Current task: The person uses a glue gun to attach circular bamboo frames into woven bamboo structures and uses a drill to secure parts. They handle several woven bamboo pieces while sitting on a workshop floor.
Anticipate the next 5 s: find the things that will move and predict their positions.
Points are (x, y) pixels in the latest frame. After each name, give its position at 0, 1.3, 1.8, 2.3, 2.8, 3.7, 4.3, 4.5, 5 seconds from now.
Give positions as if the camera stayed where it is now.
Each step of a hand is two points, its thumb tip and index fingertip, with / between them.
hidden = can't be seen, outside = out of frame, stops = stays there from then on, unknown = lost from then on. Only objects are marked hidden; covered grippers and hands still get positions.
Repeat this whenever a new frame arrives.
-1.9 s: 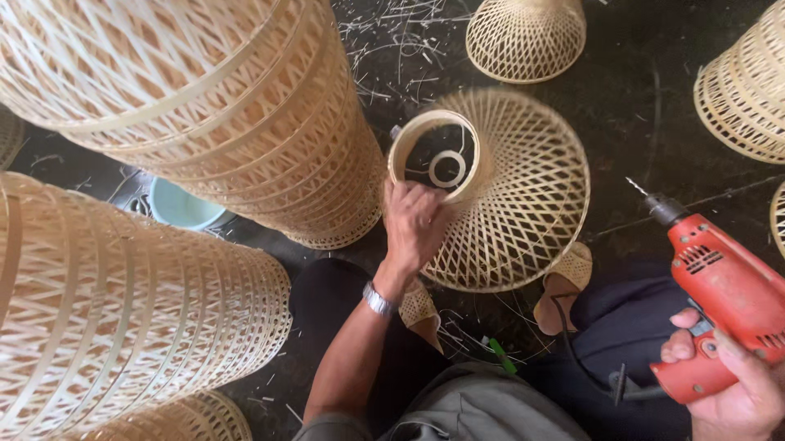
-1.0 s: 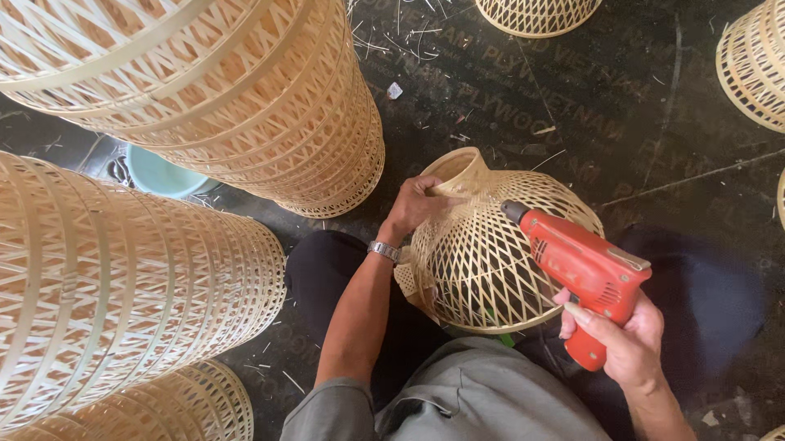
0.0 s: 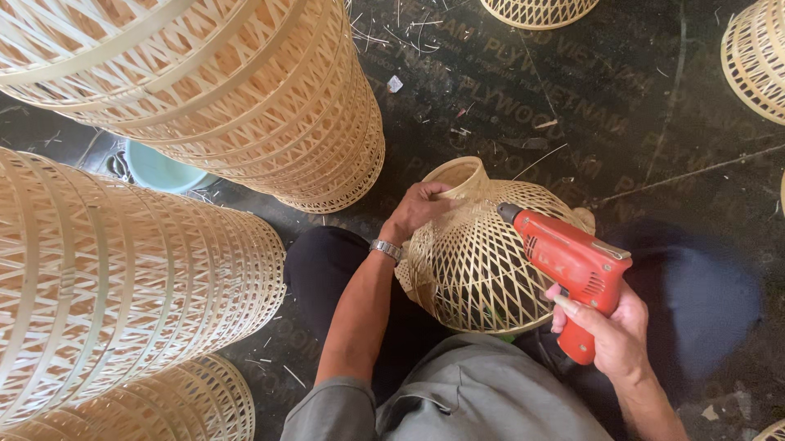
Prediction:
woven bamboo lampshade: (488, 249) (493, 243) (492, 243) (493, 242) (495, 240) (496, 239) (504, 173) (490, 119) (532, 21)
red electric drill: (573, 267) (547, 264) (532, 264) (527, 262) (514, 260) (515, 265) (713, 266) (740, 260) (747, 262)
left hand: (459, 205)/(460, 198) (456, 210)/(455, 197) (455, 207)/(453, 198) (452, 207)/(454, 199) (450, 206)/(458, 186) (452, 208)/(458, 187) (448, 182)/(447, 168) (457, 176)/(459, 160) (467, 219)/(481, 214)
right hand: (569, 304)/(567, 271) (542, 302)/(547, 265) (525, 304)/(532, 272) (525, 301)/(530, 273) (511, 295)/(530, 255) (511, 304)/(530, 260) (689, 315)/(697, 280) (729, 316)/(727, 283) (739, 310)/(721, 295)

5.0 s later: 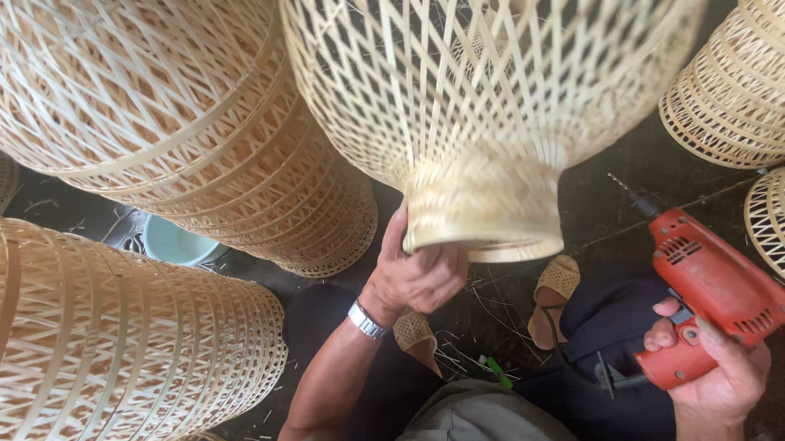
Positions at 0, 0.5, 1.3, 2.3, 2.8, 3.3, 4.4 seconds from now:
woven bamboo lampshade: (488, 98) (505, 126) outside (153, 22) (161, 36) (152, 41) hidden
red electric drill: (709, 282) (691, 281) (633, 256) (617, 263) (608, 264) (601, 284) (532, 301)
left hand: (450, 258)/(461, 252) (458, 267)/(472, 261) outside outside outside outside (510, 286)/(535, 269)
right hand: (712, 327)/(695, 315) (689, 319)/(675, 303) (605, 276)/(604, 262) (546, 295)/(553, 282) (546, 299)/(550, 283) (595, 317)/(596, 284) (529, 343)/(563, 298)

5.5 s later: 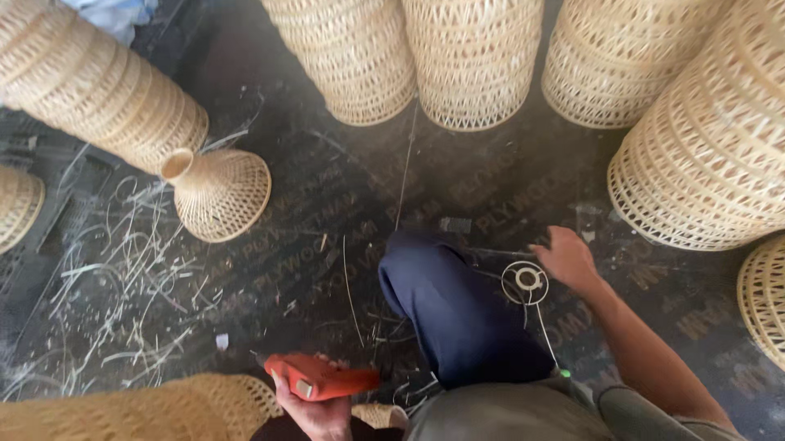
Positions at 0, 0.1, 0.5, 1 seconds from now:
white circular frame with spokes: (525, 283) (525, 283) (517, 287) (532, 308)
right hand: (531, 249)/(548, 235) (537, 258)/(553, 251) (520, 296)/(524, 269) (526, 315)/(534, 299)

